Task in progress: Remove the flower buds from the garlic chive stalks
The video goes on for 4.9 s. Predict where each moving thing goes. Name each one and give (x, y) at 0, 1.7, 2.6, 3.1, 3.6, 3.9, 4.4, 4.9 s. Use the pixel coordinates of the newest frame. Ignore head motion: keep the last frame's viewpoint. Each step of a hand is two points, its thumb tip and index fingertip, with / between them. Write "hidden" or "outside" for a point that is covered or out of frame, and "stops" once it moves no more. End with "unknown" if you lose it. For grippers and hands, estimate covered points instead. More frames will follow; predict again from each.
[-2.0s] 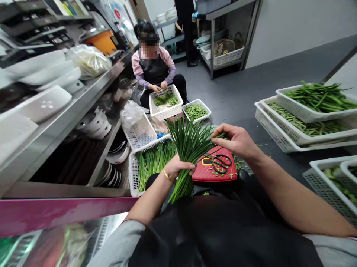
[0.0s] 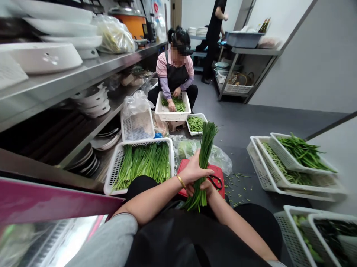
bunch of trimmed garlic chives: (203, 165) (145, 114) (136, 158) stops
left hand: (214, 176)/(207, 159) (144, 126)/(141, 115) (139, 163)/(134, 157) (140, 163)/(135, 158) (168, 165)/(166, 166) (168, 170)/(168, 169) (168, 163)/(168, 165) (179, 195)/(181, 198)

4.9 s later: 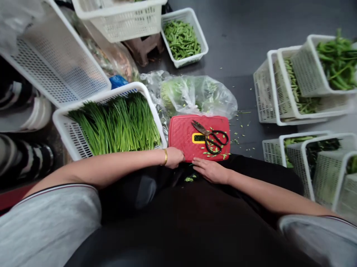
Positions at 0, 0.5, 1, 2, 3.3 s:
left hand: (177, 166)/(180, 167) (199, 111)/(201, 109) (193, 111)/(189, 112) (199, 114)/(198, 113) (201, 113)/(198, 117)
right hand: (200, 173)/(192, 170) (214, 141)/(211, 138) (210, 104)/(206, 107) (198, 120)/(197, 119) unknown

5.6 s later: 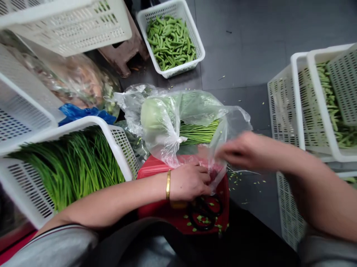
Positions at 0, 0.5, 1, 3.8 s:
bunch of garlic chives with flower buds: (198, 133) (193, 129) (193, 129) (136, 236)
clear plastic bag of chives: (201, 130) (199, 131) (196, 131) (238, 219)
left hand: (205, 193)/(207, 193) (204, 192)/(204, 190) (207, 189)/(207, 187) outside/(162, 248)

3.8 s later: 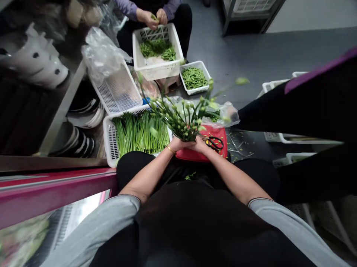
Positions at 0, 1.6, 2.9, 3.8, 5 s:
bunch of garlic chives with flower buds: (186, 126) (190, 122) (192, 149) (192, 151) (195, 152)
left hand: (197, 145)/(194, 136) (197, 143)/(193, 138) (196, 171)/(199, 164) (206, 171)/(198, 161) (205, 175)/(202, 166)
right hand: (183, 141)/(183, 137) (178, 144)/(176, 140) (204, 135)/(209, 138) (207, 137)/(208, 135) (199, 141)/(198, 131)

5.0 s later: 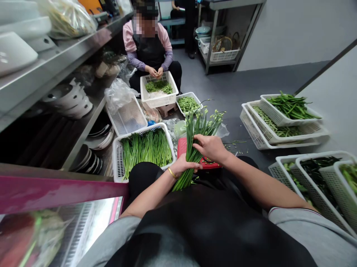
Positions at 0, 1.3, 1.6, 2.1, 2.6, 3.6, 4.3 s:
bunch of garlic chives with flower buds: (192, 150) (183, 150) (187, 146) (194, 140) (192, 136) (187, 146) (202, 150)
left hand: (202, 166)/(200, 163) (191, 160)/(190, 155) (195, 163)/(194, 158) (191, 166)/(198, 160) (194, 162)/(194, 154) (192, 168)/(186, 165) (188, 172)/(185, 167)
right hand: (195, 143)/(193, 138) (213, 146)/(214, 146) (193, 144)/(186, 137) (185, 140)/(186, 137) (183, 142)/(183, 138) (262, 127)/(260, 128) (245, 115)/(235, 124)

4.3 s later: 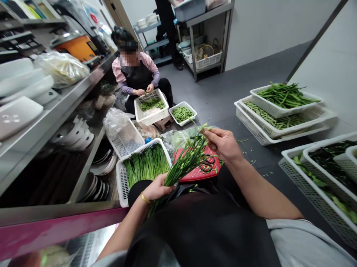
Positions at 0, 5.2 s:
bunch of garlic chives with flower buds: (180, 168) (159, 179)
left hand: (175, 190)/(173, 185) (161, 207)/(163, 199)
right hand: (203, 132)/(203, 139) (221, 34)/(237, 62)

